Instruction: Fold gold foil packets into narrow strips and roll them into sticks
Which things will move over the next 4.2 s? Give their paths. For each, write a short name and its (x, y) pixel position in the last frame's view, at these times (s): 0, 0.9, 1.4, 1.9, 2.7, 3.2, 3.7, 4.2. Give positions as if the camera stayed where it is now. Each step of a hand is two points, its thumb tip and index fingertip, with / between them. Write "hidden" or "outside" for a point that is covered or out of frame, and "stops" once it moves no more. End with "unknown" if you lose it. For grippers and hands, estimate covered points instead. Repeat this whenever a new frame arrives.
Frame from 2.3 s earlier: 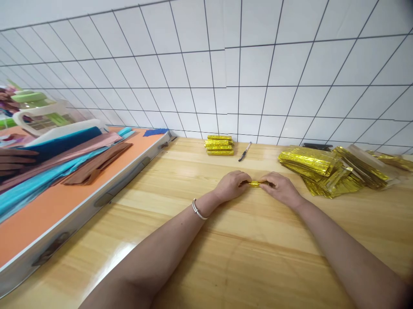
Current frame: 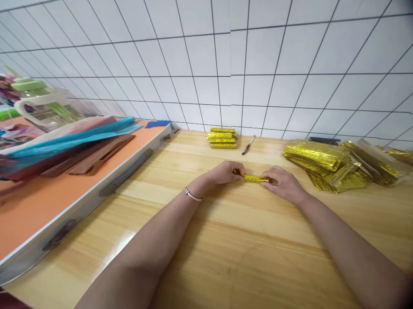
gold foil stick: (254, 179) (253, 179) (250, 179) (252, 183) (251, 184) (253, 191) stops
left hand: (243, 180)/(244, 177) (242, 182)/(244, 173) (232, 181)/(233, 170) (240, 184)/(240, 180) (239, 185)/(241, 180) (253, 197)/(256, 194) (259, 201)/(256, 199) (257, 195)/(251, 196)
right hand: (264, 183)/(261, 179) (264, 184)/(261, 179) (269, 176)/(269, 176) (269, 185)/(267, 181) (268, 190)/(262, 182) (261, 199)/(258, 183) (262, 199)/(258, 191) (262, 196)/(258, 194)

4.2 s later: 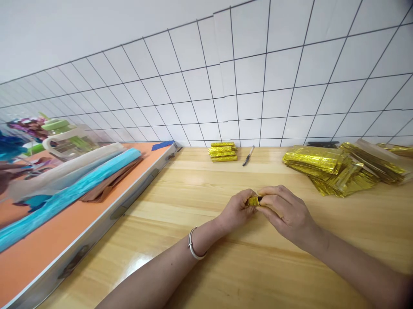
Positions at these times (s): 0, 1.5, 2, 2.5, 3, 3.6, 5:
gold foil stick: (254, 201) (255, 192) (257, 194) (257, 194) (261, 189) (260, 194) (259, 196)
left hand: (259, 206)/(253, 207) (246, 203)/(248, 191) (243, 199)/(247, 191) (243, 197)/(247, 191) (251, 197)/(249, 188) (250, 199)/(251, 194) (252, 199)/(254, 193)
right hand: (263, 207)/(258, 205) (276, 195)/(272, 182) (274, 197)/(268, 186) (272, 197)/(268, 190) (274, 193)/(270, 185) (273, 197)/(264, 186) (264, 200)/(261, 190)

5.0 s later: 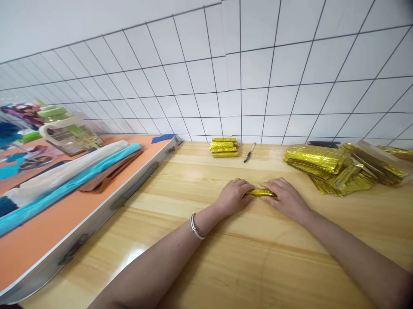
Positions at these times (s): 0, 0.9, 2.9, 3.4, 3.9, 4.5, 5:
gold foil stick: (259, 192) (222, 148) hidden hidden hidden hidden hidden
gold foil sheet with tan paper backing: hidden hidden hidden (317, 156) (346, 122) (277, 185) (274, 193)
left hand: (253, 195)/(255, 189) (230, 157)/(231, 155) unknown
right hand: (264, 197)/(261, 186) (268, 195)/(263, 187) (333, 160)/(331, 150) (331, 166)/(328, 168) (370, 144)/(357, 144) (302, 178)/(300, 183) (290, 182)/(293, 187)

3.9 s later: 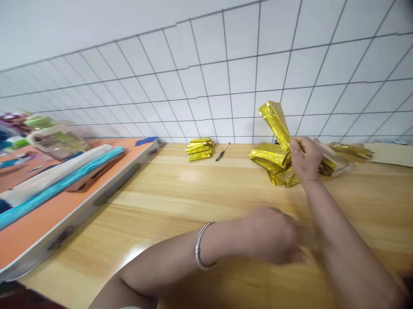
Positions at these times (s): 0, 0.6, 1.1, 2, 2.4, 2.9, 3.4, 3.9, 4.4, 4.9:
gold foil sheet with tan paper backing: (277, 124) (231, 178) (233, 185) (228, 190) (233, 194) (229, 191) (228, 189) (231, 185) (235, 188) (228, 188)
right hand: (292, 142)/(289, 142) (250, 171)/(252, 176) (243, 176)/(250, 180) (235, 189)/(232, 177) (247, 214)/(238, 185) (252, 200)/(239, 181) (249, 201)/(240, 194) (243, 183)/(248, 188) (248, 186)/(250, 184) (246, 185)/(248, 186)

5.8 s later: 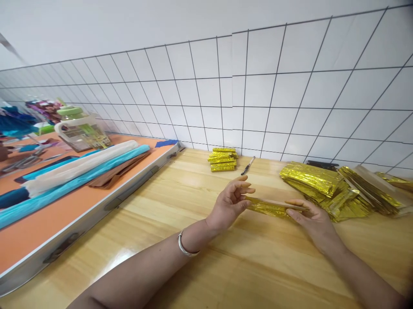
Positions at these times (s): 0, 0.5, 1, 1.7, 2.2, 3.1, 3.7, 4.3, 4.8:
gold foil sheet with tan paper backing: (271, 209) (269, 211) (269, 210) (269, 212) (267, 213) (267, 219) stops
left hand: (254, 204)/(249, 186) (251, 197)/(250, 201) (250, 197)/(241, 203) (246, 197)/(244, 204) (245, 196)/(243, 206) (254, 217)/(255, 216) (262, 235)/(264, 213) (267, 248)/(269, 220) (270, 265)/(276, 231)
right hand: (288, 211)/(288, 202) (288, 213)/(285, 209) (288, 212)/(285, 208) (291, 211)/(288, 215) (290, 210)/(295, 222) (284, 213)/(287, 219) (284, 212)/(288, 219) (284, 212)/(288, 218) (287, 212)/(286, 207)

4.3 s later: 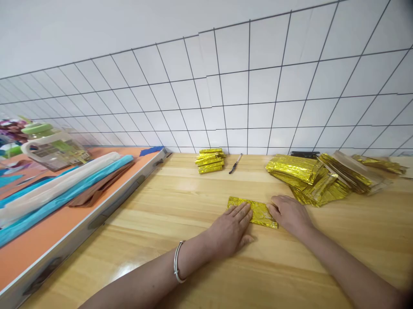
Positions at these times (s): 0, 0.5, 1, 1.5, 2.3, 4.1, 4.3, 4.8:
gold foil sheet with tan paper backing: (254, 212) (253, 213) (251, 213) (248, 214) (250, 217) (251, 205) (250, 205) (245, 207)
left hand: (254, 241)/(256, 214) (257, 256)/(263, 223) (248, 260)/(254, 224) (236, 252)/(241, 223) (235, 226)/(237, 219) (253, 211)/(252, 194) (252, 214)/(250, 193) (242, 224)/(241, 199)
right hand: (271, 204)/(275, 209) (273, 203)/(273, 199) (249, 244)/(247, 210) (252, 241)/(245, 220) (277, 254)/(267, 227) unknown

